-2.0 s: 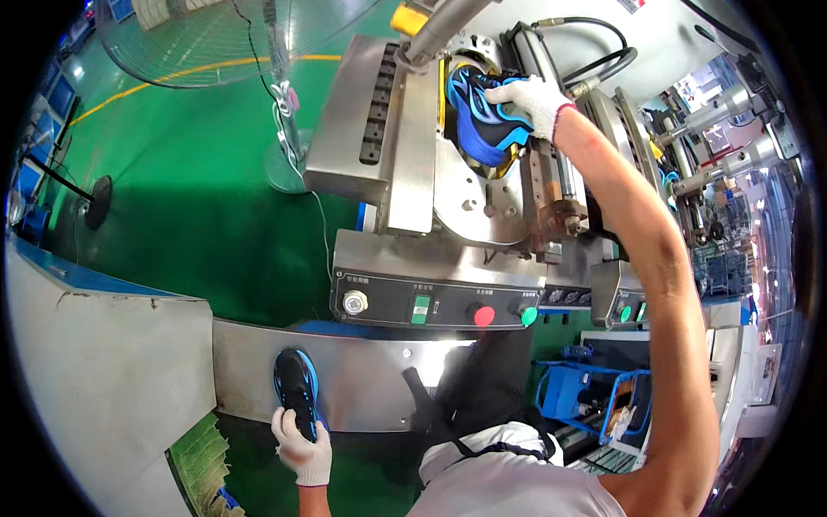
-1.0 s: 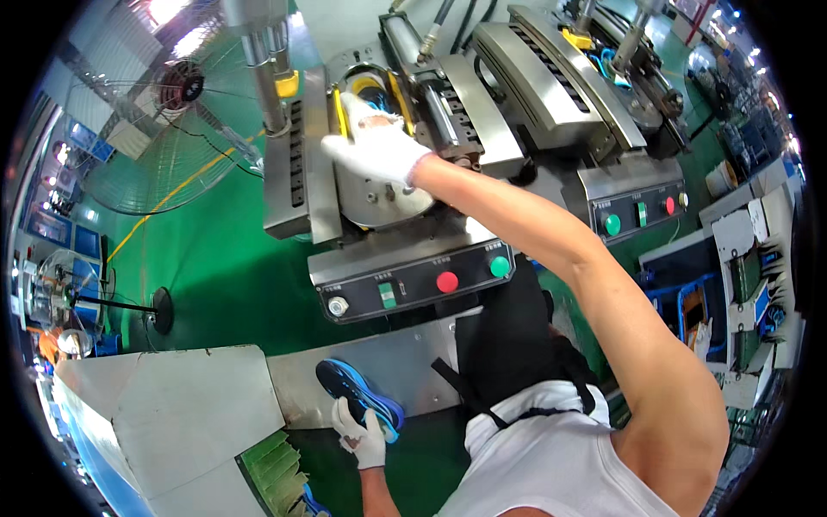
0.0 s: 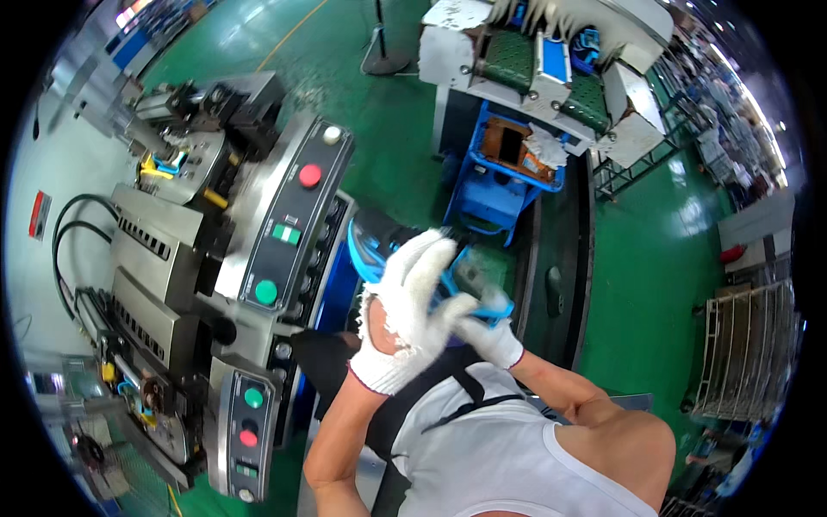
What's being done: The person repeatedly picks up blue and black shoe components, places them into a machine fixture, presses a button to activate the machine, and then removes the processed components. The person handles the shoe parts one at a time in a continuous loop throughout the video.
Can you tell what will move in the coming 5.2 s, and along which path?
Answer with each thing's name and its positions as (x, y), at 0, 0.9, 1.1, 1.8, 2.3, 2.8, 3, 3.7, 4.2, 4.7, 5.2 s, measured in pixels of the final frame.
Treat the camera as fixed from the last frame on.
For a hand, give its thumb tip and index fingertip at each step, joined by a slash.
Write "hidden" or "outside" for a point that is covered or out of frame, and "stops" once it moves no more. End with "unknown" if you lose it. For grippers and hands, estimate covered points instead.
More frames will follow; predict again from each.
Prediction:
blue and black sneaker: (420, 269) hidden hidden hidden hidden (524, 27) stops
blue and black sneaker: (164, 165) (164, 165) (164, 165) (164, 165) (164, 165) (164, 165) (164, 165) (204, 185) (179, 189) (315, 387) (314, 386)
blue and black sneaker: hidden hidden hidden outside outside outside (275, 462) (407, 260) (380, 224) (196, 161) (208, 172)
left hand: (458, 304)/(447, 258) (364, 406)/(349, 399) (360, 470)/(351, 472) outside outside (357, 504)/(346, 506) (328, 440)/(309, 433) (185, 167)/(176, 164) (144, 202)/(138, 188) (353, 415)/(351, 398) (349, 421)/(347, 401)
right hand: (449, 325)/(454, 268) (487, 95)/(499, 94) (424, 220)/(432, 203) (360, 249)/(343, 231) (343, 331)/(319, 309) (366, 491)/(334, 482) (335, 446)/(317, 427) (442, 288)/(455, 288) (420, 243)/(425, 228) (187, 153)/(208, 137) (196, 187)/(208, 157)

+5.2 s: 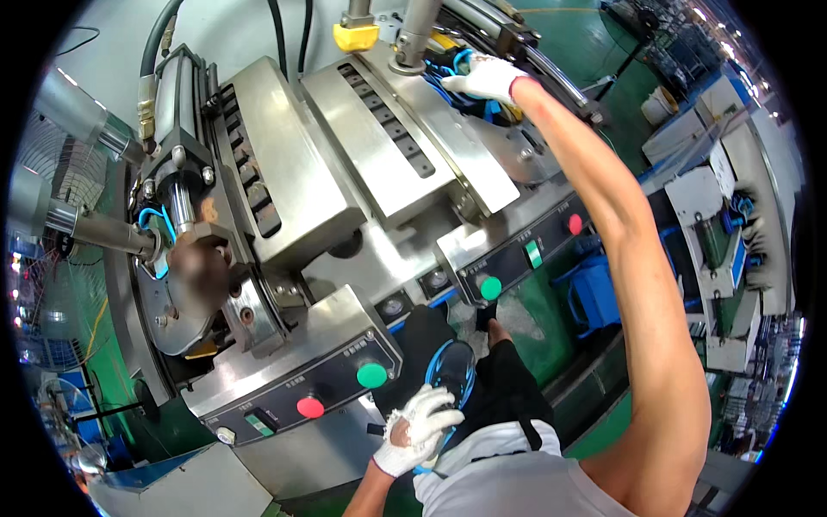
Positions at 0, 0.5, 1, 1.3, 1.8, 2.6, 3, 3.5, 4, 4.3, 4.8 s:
blue and black sneaker: (155, 240) (155, 240) (155, 240) (155, 240) (155, 240) (155, 240) (155, 240) (155, 240) (212, 242) (154, 266) (278, 495)
blue and black sneaker: (446, 390) (469, 404) (715, 366) (740, 329) hidden hidden hidden hidden hidden hidden hidden
blue and black sneaker: (468, 88) (479, 51) stops
blue and black sneaker: hidden hidden hidden hidden hidden outside outside (378, 473) (509, 385) (475, 366) (180, 299)
left hand: (437, 431)/(459, 417) (456, 409)/(474, 401) (671, 411)/(701, 402) (626, 423)/(654, 407) (443, 420)/(439, 412) outside (368, 516)/outside (313, 438)/(266, 394) (211, 219)/(174, 204) (143, 264)/(110, 246) (295, 496)/(271, 496)
right hand: (448, 90)/(471, 72) (463, 321)/(481, 264) (632, 411)/(661, 381) (727, 328)/(722, 325) (716, 304)/(718, 304) (573, 302)/(576, 282) (484, 356)/(479, 327) (407, 426)/(392, 410) (526, 385)/(516, 356) (515, 397)/(500, 352) (190, 282)/(196, 263)

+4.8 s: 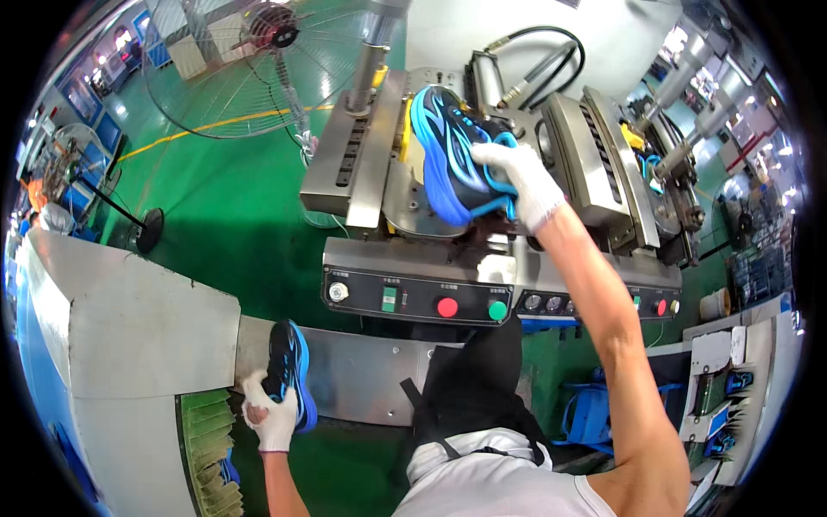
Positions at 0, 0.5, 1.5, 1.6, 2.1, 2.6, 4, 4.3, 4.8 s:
blue and black sneaker: (291, 375) (290, 386) (539, 401) (579, 411) (719, 414) (724, 417) hidden hidden (736, 391)
blue and black sneaker: (459, 155) (433, 149) (481, 113) stops
blue and black sneaker: hidden hidden hidden hidden hidden hidden (315, 476) (381, 427) (603, 402)
left hand: (288, 392)/(264, 375) (308, 420)/(287, 405) (495, 371)/(492, 371) (542, 382)/(540, 381) (602, 454)/(631, 436) (479, 405)/(483, 390) (310, 482)/(300, 481) (395, 428)/(391, 420) (639, 289)/(655, 253)
right hand: (476, 155)/(473, 151) (438, 141)/(450, 131) (482, 452)/(512, 388) (503, 448)/(545, 396) (704, 415)/(702, 427) (705, 395)/(714, 400) (493, 389)/(487, 355) (428, 426)/(417, 390) (586, 421)/(588, 408)

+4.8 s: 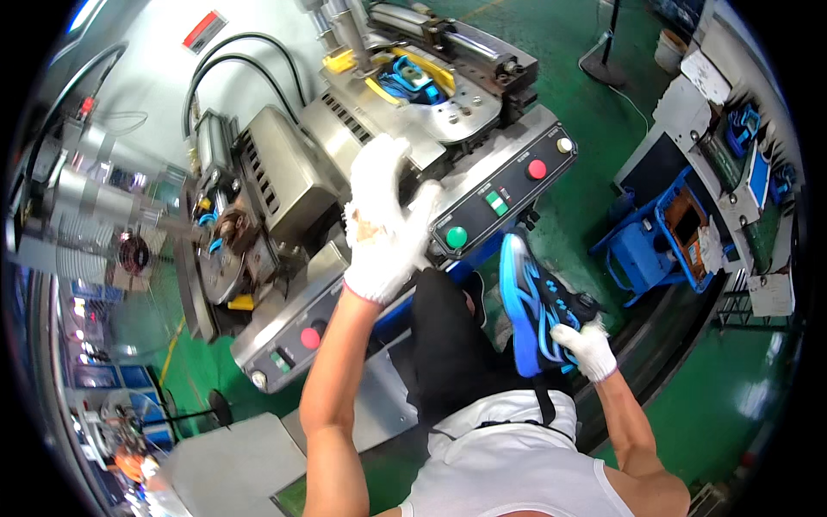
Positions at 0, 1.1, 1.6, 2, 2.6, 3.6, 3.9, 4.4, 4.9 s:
blue and black sneaker: (411, 81) (431, 179) (425, 341) (421, 345) (474, 355) (788, 216) hidden hidden hidden
blue and black sneaker: (543, 308) (555, 152) (410, 85) (386, 49) stops
blue and black sneaker: (355, 515) (355, 515) (355, 515) (355, 515) (355, 515) (355, 515) (355, 515) (364, 514) (384, 501)
left hand: (432, 191)/(401, 146) (415, 235)/(417, 219) (431, 380)/(442, 361) (429, 383)/(441, 361) (471, 344)/(479, 331) (529, 365)/(537, 343) (446, 378)/(443, 375) (342, 507)/(338, 510) (384, 500)/(375, 509)
right hand: (549, 331)/(553, 307) (569, 194)/(584, 172) (395, 84)/(413, 68) (391, 111)/(406, 81) (494, 348)/(510, 289) (772, 212)/(775, 228) (716, 231)/(727, 227) (549, 273)/(557, 253) (504, 277)/(509, 259)

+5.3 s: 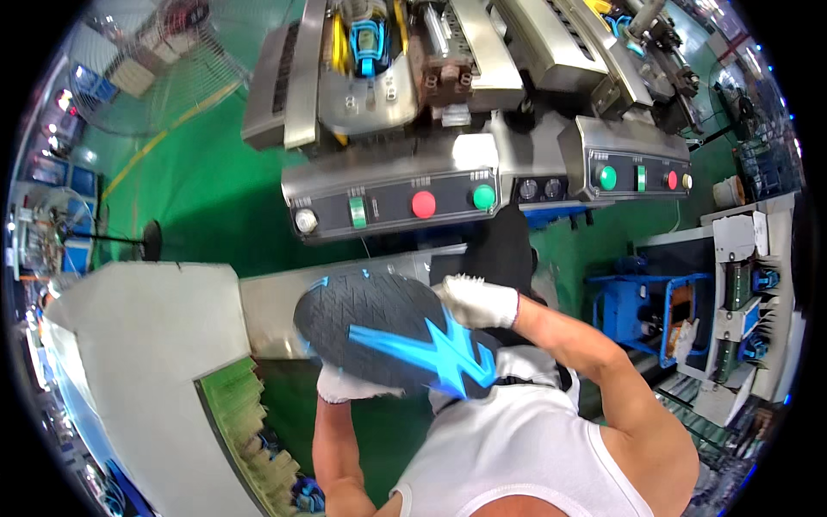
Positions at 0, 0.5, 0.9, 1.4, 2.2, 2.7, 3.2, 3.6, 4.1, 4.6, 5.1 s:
blue and black sneaker: (367, 41) (366, 56) (348, 45) (280, 276) (294, 310) (329, 321) (476, 302) (677, 324) (755, 283) hidden hidden
blue and black sneaker: (394, 333) (562, 244) (580, 235) (449, 90) (373, 52) (370, 31) stops
left hand: (370, 347)/(344, 314) (373, 56)/(337, 28) (353, 24)/(319, 12) (275, 305)/(244, 294) (319, 334)/(295, 323) (339, 338)/(317, 321) (452, 293)/(452, 282) (648, 328)/(687, 295) (547, 330)/(565, 305) (441, 316)/(431, 305) (316, 498)/(317, 513)
right hand: (441, 287)/(416, 296) (574, 262)/(547, 243) (598, 305)/(574, 252) (491, 137)/(484, 128) (357, 52)/(376, 40) (450, 233)/(448, 180) (489, 365)/(486, 290) (644, 358)/(647, 341) (745, 277)/(743, 297) (672, 279)/(678, 280) (584, 255)/(593, 233)

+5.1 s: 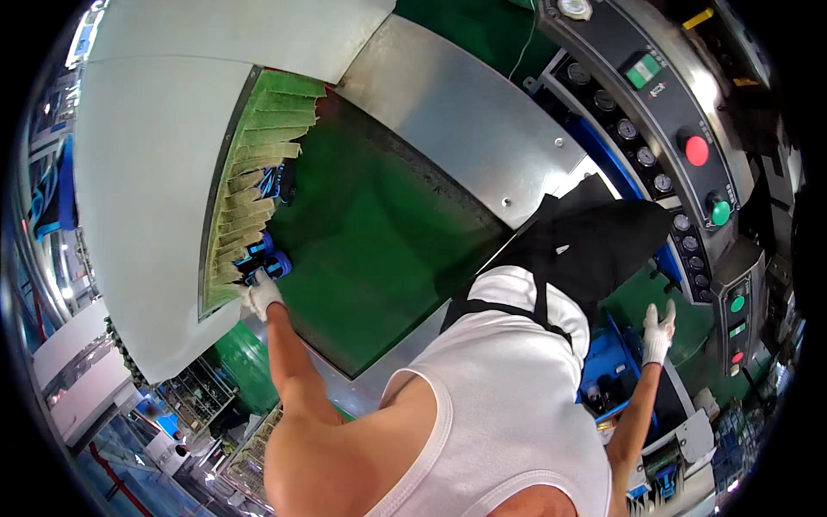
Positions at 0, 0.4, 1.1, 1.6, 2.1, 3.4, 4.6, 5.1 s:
blue and black sneaker: hidden hidden hidden hidden (789, 252) (664, 260) (663, 261) (671, 352)
blue and black sneaker: (270, 268) (272, 270) (391, 204) (707, 255) (648, 359) hidden hidden hidden
left hand: (260, 266)/(247, 280) (248, 270)/(247, 276) (371, 194)/(365, 188) (677, 336)/(706, 331) unknown
right hand: (653, 307)/(668, 301) (675, 311)/(692, 303) (564, 262)/(587, 215) (639, 289)/(659, 274) (633, 373)/(635, 363) unknown

